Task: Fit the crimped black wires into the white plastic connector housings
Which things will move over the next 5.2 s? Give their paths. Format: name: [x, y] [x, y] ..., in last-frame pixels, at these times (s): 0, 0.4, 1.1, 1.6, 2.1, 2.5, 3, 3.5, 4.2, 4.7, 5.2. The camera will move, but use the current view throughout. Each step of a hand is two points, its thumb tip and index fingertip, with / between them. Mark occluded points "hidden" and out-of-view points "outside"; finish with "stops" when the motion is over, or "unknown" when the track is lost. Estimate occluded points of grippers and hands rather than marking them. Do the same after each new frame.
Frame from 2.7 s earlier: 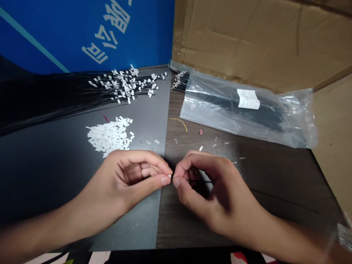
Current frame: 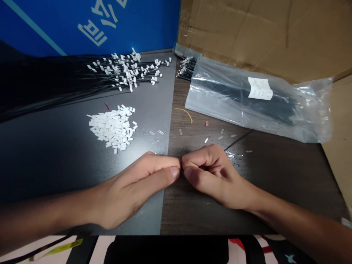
black crimped wire: [229, 147] [233, 143] [222, 144] [226, 143] [231, 143] [227, 142] [223, 138] [232, 135] [233, 136] [231, 137] [230, 140]
white connector housing: [166, 167] [164, 164] [147, 160] [145, 158] [145, 158] [144, 157] [149, 159] [151, 149] [157, 147] [161, 146] [164, 154]
left hand: [182, 164]/[152, 185] [173, 161]/[153, 188] [174, 170]/[172, 176] [172, 163]/[171, 174] [173, 167]/[172, 173] [171, 166]/[166, 176] [178, 173]/[166, 182] [167, 151]/[176, 156] [172, 151]/[179, 161] [164, 148]/[178, 152] [173, 158]/[167, 153]
right hand: [175, 189]/[216, 182] [177, 177]/[218, 182] [179, 181]/[202, 197] [178, 175]/[200, 191] [170, 178]/[202, 190] [177, 177]/[190, 193] [175, 172]/[175, 181] [186, 153]/[184, 161] [185, 151]/[183, 160] [184, 153]/[183, 161] [182, 157]/[179, 166]

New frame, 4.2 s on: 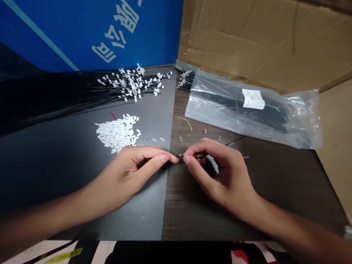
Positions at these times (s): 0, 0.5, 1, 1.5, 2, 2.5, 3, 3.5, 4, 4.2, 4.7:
black crimped wire: [229, 143] [227, 144] [226, 147] [225, 148] [226, 148] [225, 147] [223, 148] [223, 149] [227, 150] stops
white connector housing: [160, 154] [164, 153] [167, 160] [168, 161] [169, 163] [172, 164] [174, 167] [175, 169] [177, 172] [177, 171] [177, 175]
left hand: [173, 157]/[180, 167] [166, 154]/[179, 158] [174, 164]/[169, 159] [174, 169]/[169, 165] [175, 165]/[175, 166] [180, 171]/[175, 167] [180, 174]/[176, 168] [180, 175]/[178, 170] [179, 175]/[183, 177] [179, 173]/[183, 174] [178, 175]/[188, 178]
right hand: [186, 157]/[184, 166] [184, 159]/[184, 167] [183, 163]/[181, 171] [183, 166]/[181, 173] [182, 168]/[180, 176] [182, 169]/[180, 177] [181, 171]/[179, 179] [181, 173]/[181, 183] [182, 179]/[186, 186] [180, 181]/[186, 185] [179, 183]/[188, 188]

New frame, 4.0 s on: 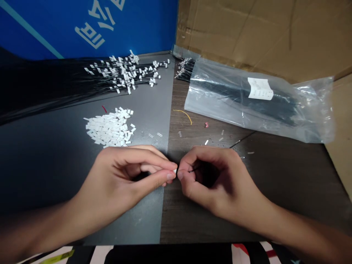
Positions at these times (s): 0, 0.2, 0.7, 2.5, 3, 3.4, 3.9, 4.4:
left hand: [178, 174]/[182, 177] [178, 173]/[182, 174] [177, 174]/[187, 179] [88, 47]/[96, 55] [113, 85]/[123, 82] [134, 126]/[140, 134] [160, 128]/[158, 137] [195, 154]/[192, 148]
right hand: [181, 179]/[185, 187] [178, 181]/[185, 186] [177, 184]/[188, 189] [162, 55]/[165, 52] unknown

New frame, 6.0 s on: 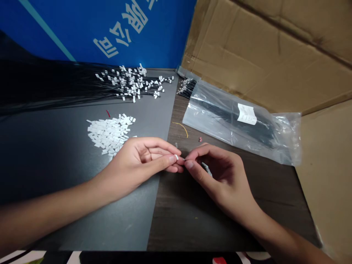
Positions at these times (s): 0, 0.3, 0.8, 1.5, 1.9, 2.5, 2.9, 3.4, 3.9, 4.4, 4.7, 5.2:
white connector housing: [177, 157] [174, 158] [176, 160] [179, 162] stops
left hand: [188, 166]/[181, 157] [183, 171]/[176, 159] [183, 163]/[182, 163] [184, 166]/[183, 161] [184, 165]/[187, 162] [184, 167]/[183, 165] [182, 166]/[181, 164] [184, 167]/[180, 163] [182, 166]/[182, 164] [182, 167]/[181, 164] [184, 165]/[181, 164] [182, 167]/[183, 165]

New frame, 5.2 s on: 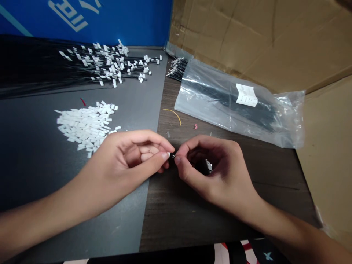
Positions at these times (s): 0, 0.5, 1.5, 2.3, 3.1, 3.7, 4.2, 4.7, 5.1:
black crimped wire: [175, 156] [254, 179] [256, 178] [257, 183] [255, 186] [260, 190] [259, 188] [258, 187] [258, 186]
white connector housing: [169, 154] [170, 158] [168, 153] [171, 156] [173, 163] [167, 151] [169, 152] stops
left hand: [173, 158]/[175, 157] [174, 161]/[171, 163] [171, 154]/[168, 154] [171, 157]/[171, 158] [178, 166]/[177, 162] [172, 151]/[174, 153] [176, 155]/[178, 149] [177, 156]/[173, 156] [176, 158]/[174, 157]
right hand: [173, 163]/[176, 166] [174, 161]/[172, 168] [178, 156]/[174, 160] [165, 165]/[173, 167] [161, 175]/[182, 169] [165, 169]/[179, 166] [164, 168]/[177, 165] [166, 170]/[178, 166] [170, 168]/[178, 166]

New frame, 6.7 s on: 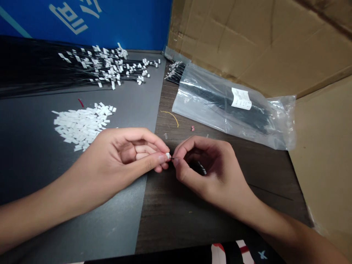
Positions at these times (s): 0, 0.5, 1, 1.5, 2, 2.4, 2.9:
black crimped wire: [251, 186] [250, 185] [249, 185] [249, 185] [255, 189] [257, 190] [259, 191]
left hand: [172, 158]/[173, 159] [171, 159]/[170, 160] [172, 162]/[170, 163] [174, 161]/[169, 162] [168, 159]/[180, 163] [168, 159]/[178, 162] [169, 159]/[177, 165]
right hand: [171, 168]/[175, 167] [170, 166]/[174, 168] [169, 170]/[173, 169] [166, 170]/[172, 171] [155, 178]/[176, 169] [153, 174]/[176, 170] [153, 177]/[177, 174]

